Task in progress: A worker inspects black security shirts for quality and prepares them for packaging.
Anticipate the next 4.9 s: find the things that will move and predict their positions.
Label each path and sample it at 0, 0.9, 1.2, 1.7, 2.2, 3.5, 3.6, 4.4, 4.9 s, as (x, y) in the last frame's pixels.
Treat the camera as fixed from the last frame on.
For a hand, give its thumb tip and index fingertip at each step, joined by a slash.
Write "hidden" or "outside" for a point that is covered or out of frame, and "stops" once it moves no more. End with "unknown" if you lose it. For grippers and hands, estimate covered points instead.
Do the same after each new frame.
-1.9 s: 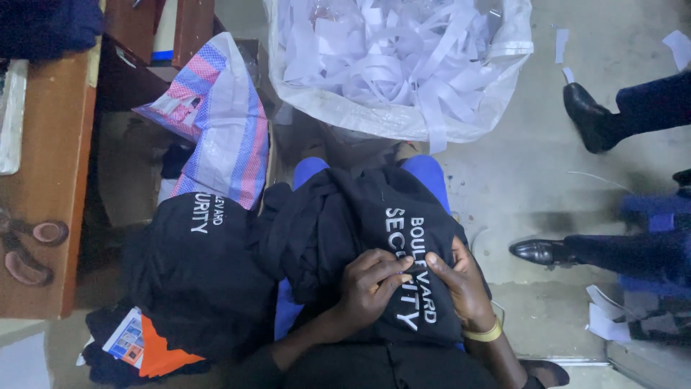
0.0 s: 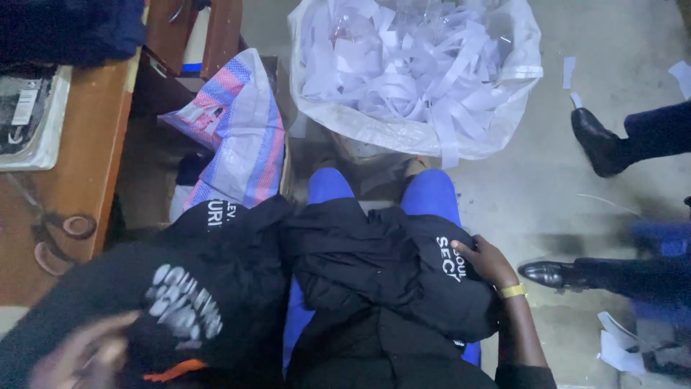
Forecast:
black security shirt: (441, 265) (422, 242) (425, 262) (402, 268) (403, 269) (407, 285) (409, 287) (406, 280) (407, 280)
small purple thread snips: hidden hidden hidden (325, 242) (321, 248) (345, 254) (353, 261) (378, 262) (363, 250)
right hand: (454, 239)/(466, 244) (460, 210)/(471, 222) (464, 245)/(463, 235) (446, 250)/(424, 246) (460, 259)/(458, 259) (458, 290)/(422, 264) (446, 291)/(414, 262) (419, 274)/(413, 245) (421, 276)/(414, 250)

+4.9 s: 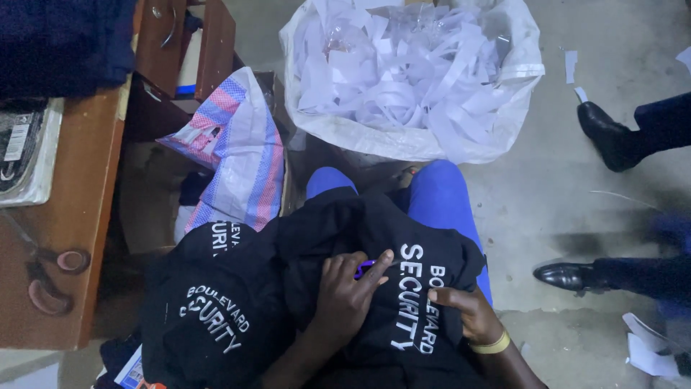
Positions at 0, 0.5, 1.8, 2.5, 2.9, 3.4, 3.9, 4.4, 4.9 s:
left hand: (383, 275)/(388, 254) (379, 275)/(389, 254) (382, 277)/(388, 256) (383, 277)/(387, 256) (379, 271)/(387, 258) (380, 271)/(387, 259) (392, 284)/(395, 267) stops
right hand: (428, 290)/(420, 262) (428, 290)/(417, 258) (431, 293)/(418, 262) (430, 307)/(426, 284) (433, 313)/(428, 299) (433, 313)/(429, 301) (434, 309)/(430, 277) (433, 302)/(428, 276) (430, 291)/(425, 263)

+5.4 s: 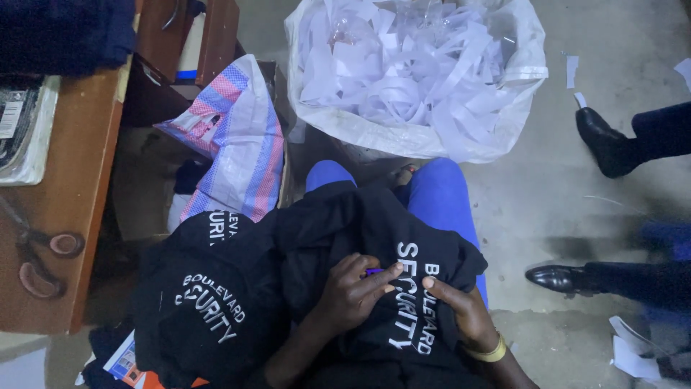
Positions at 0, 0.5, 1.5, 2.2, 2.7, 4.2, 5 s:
small purple thread snips: (375, 271) (372, 272) (371, 284) stops
right hand: (434, 299)/(426, 276) (430, 299)/(426, 273) (437, 291)/(446, 255) (444, 284)/(447, 254) (442, 288)/(446, 256) stops

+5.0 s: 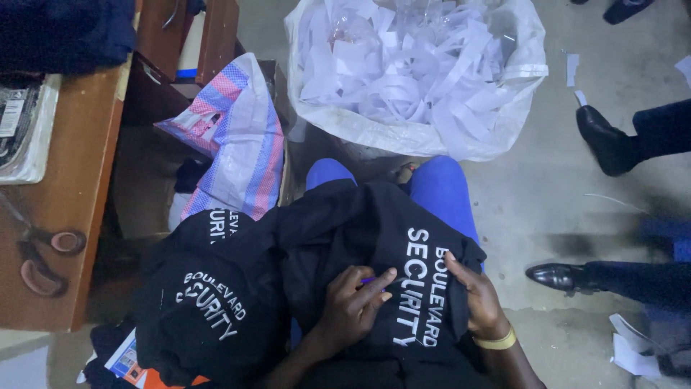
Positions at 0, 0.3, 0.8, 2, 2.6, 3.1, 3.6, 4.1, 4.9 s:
black security shirt: (417, 284) (416, 283) (416, 283) (422, 272) (420, 273) (420, 272) (419, 273) (420, 276) (418, 270)
small purple thread snips: (369, 281) (370, 279) (371, 277) (376, 290) (372, 282) (372, 281) (372, 281) (374, 282) (380, 295)
left hand: (386, 291)/(392, 270) (389, 289)/(394, 269) (391, 283)/(395, 270) (396, 299)/(400, 278) (392, 293)/(395, 271) (392, 291)/(397, 271) (392, 291)/(396, 270) (394, 288)/(396, 272) (400, 304)/(403, 283)
right hand: (445, 289)/(445, 257) (444, 291)/(445, 258) (444, 284)/(444, 256) (444, 299)/(451, 264) (455, 288)/(450, 266) (452, 265)/(436, 251) (451, 267)/(434, 252) (451, 269)/(433, 254) (447, 284)/(446, 259)

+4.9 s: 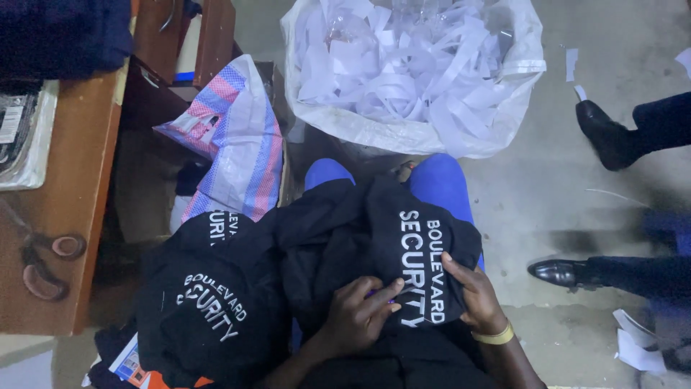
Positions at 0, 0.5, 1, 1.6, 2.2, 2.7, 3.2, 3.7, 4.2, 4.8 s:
small purple thread snips: (377, 293) (377, 291) (378, 292) (380, 290) (379, 287) (387, 297) (392, 307) (391, 308) (388, 296) (381, 284)
left hand: (397, 302)/(400, 281) (396, 302)/(400, 281) (397, 302)/(402, 281) (402, 303)/(405, 283) (402, 294)/(404, 278) (404, 311)/(410, 292) (401, 308)/(405, 287) (403, 309)/(407, 288) (404, 303)/(408, 287) (392, 283)/(391, 262)
right hand: (445, 281)/(444, 256) (449, 272)/(441, 253) (451, 259)/(438, 244) (448, 260)/(435, 249) (441, 256)/(428, 238) (450, 279)/(445, 254) (442, 284)/(442, 255) (446, 281)/(442, 256) (443, 281)/(442, 255) (433, 339)/(411, 276)

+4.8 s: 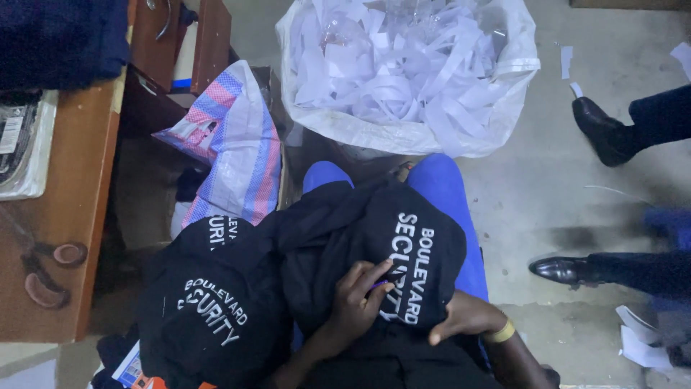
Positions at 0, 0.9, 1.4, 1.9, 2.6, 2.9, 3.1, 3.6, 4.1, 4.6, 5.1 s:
black security shirt: (406, 267) (410, 230) (410, 231) (410, 233) (408, 234) (413, 236) (414, 237) (413, 239) stops
small purple thread snips: (379, 284) (389, 273) (391, 272) (394, 277) (386, 269) (388, 272) (376, 269) stops
left hand: (390, 283)/(389, 261) (397, 272)/(394, 251) (398, 272)/(393, 251) (399, 276)/(395, 255) (389, 268)/(384, 251) (392, 272)/(389, 254) (389, 276)/(390, 256) (391, 282)/(390, 260) (387, 286)/(389, 266) (387, 282)/(390, 265) (389, 279)/(393, 267)
right hand: (432, 338)/(410, 276) (425, 238)/(422, 215) (426, 254)/(423, 231) (424, 244)/(422, 221) (418, 262)/(415, 238) (425, 252)/(424, 224) (425, 256)/(430, 226) (423, 261)/(429, 227) (422, 273)/(422, 244) (423, 281)/(418, 265) (420, 269)/(422, 236)

